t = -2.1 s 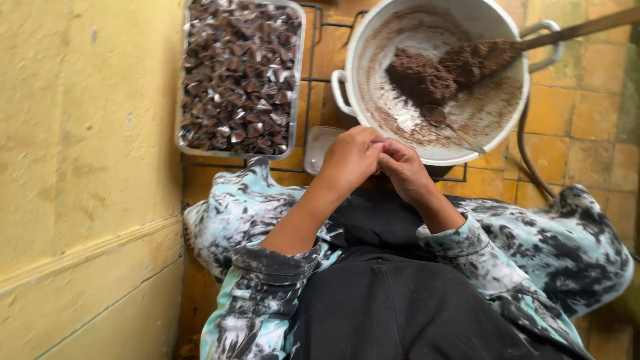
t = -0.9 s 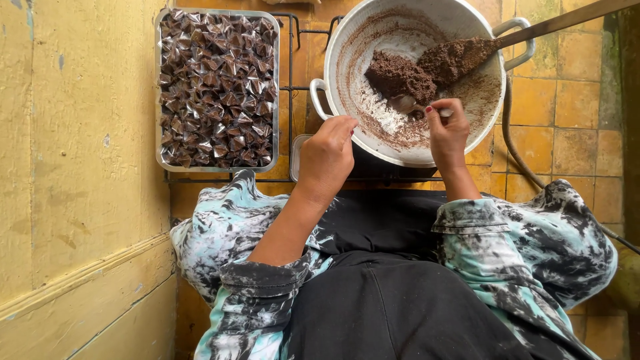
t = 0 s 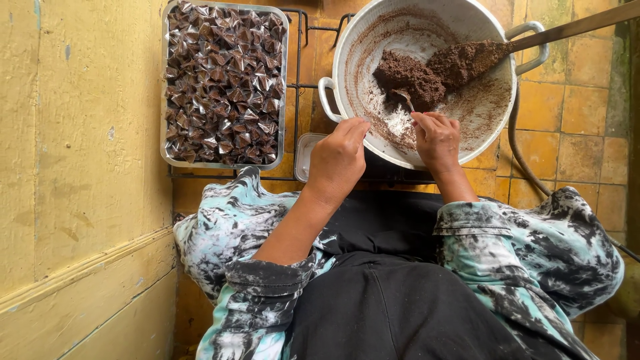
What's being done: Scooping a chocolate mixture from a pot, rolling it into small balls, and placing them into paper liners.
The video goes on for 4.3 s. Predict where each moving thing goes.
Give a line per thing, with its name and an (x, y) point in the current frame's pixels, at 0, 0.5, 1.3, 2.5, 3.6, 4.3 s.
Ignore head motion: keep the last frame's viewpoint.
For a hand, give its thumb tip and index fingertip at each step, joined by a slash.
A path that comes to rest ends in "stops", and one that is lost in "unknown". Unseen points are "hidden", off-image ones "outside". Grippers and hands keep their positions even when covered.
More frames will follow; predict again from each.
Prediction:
metal spoon: (410, 105) (403, 118) (426, 116) (413, 134) (418, 135) (431, 130)
small lump of chocolate mixture: hidden hidden hidden (395, 126) (398, 123) (415, 106)
left hand: (360, 136)/(368, 126) (364, 138)/(373, 128) (363, 138)/(372, 130) (362, 137)/(375, 129) (354, 125)/(369, 114) (376, 134)/(380, 106)
right hand: (416, 122)/(413, 116) (438, 114)/(439, 118) (448, 110)/(453, 110) (431, 140)/(428, 139) (441, 141)/(436, 136) (433, 153)/(428, 146)

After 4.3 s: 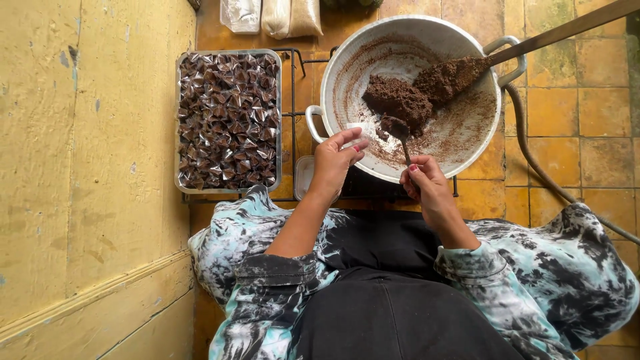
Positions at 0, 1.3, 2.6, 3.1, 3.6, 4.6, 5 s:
metal spoon: (404, 146) (385, 157) (422, 148) (440, 161) stops
small lump of chocolate mixture: (392, 125) (361, 137) (363, 139) (377, 160) (379, 168) (397, 183) (412, 200)
clear plastic wrapper: (357, 136) (352, 143) (358, 143) (374, 163) (376, 167) (402, 179) (414, 205)
left hand: (357, 152)/(359, 127) (355, 151)/(350, 126) (350, 150)/(344, 120) (365, 152)/(368, 148) (368, 164)/(373, 156) (384, 165)/(400, 171) (407, 208)/(411, 185)
right hand: (412, 167)/(409, 161) (394, 174)/(395, 166) (433, 160)/(433, 156) (388, 169)/(388, 156) (400, 170)/(385, 158) (413, 175)/(415, 172) (419, 183)/(418, 172)

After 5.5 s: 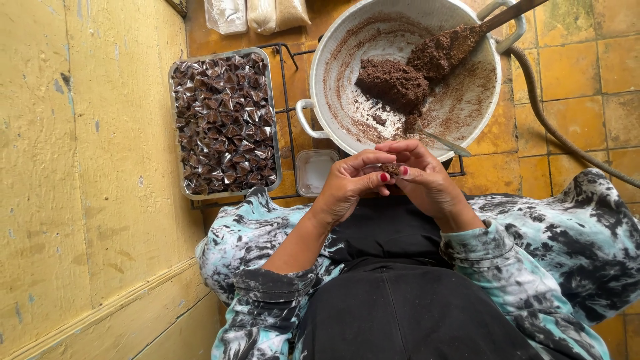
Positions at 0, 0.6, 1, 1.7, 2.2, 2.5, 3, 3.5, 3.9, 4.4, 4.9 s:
small lump of chocolate mixture: (391, 171) (394, 173) (391, 174) (389, 170) (385, 161) (383, 158) (383, 157) (379, 160) (377, 159) (372, 156) hidden
clear plastic wrapper: (391, 172) (394, 174) (391, 174) (388, 177) (385, 165) (383, 160) (383, 157) (379, 160) (377, 159) (372, 156) hidden
left hand: (389, 175)/(393, 157) (391, 173)/(395, 158) (399, 181)/(398, 160) (381, 162)/(387, 157) (375, 154)/(379, 148) (373, 154)/(378, 145) (378, 160)/(378, 145) (368, 158)/(369, 147) (367, 158)/(368, 148) (358, 156)/(355, 145) (307, 163)/(293, 145)
right hand: (399, 167)/(391, 147) (409, 165)/(377, 141) (399, 165)/(388, 139) (398, 162)/(394, 161) (393, 171)/(395, 149) (389, 167)/(390, 149) (393, 158)/(393, 147) (393, 155)/(390, 146) (390, 155)/(387, 146) (387, 146)/(385, 141) (302, 148)/(298, 140)

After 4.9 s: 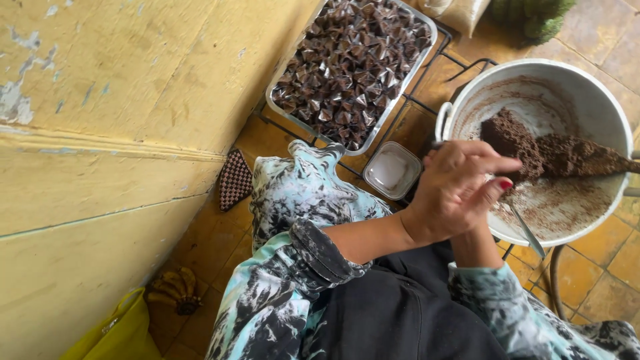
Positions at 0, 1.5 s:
left hand: (507, 184)/(512, 160) (460, 319)/(469, 287)
right hand: (451, 154)/(451, 143) outside

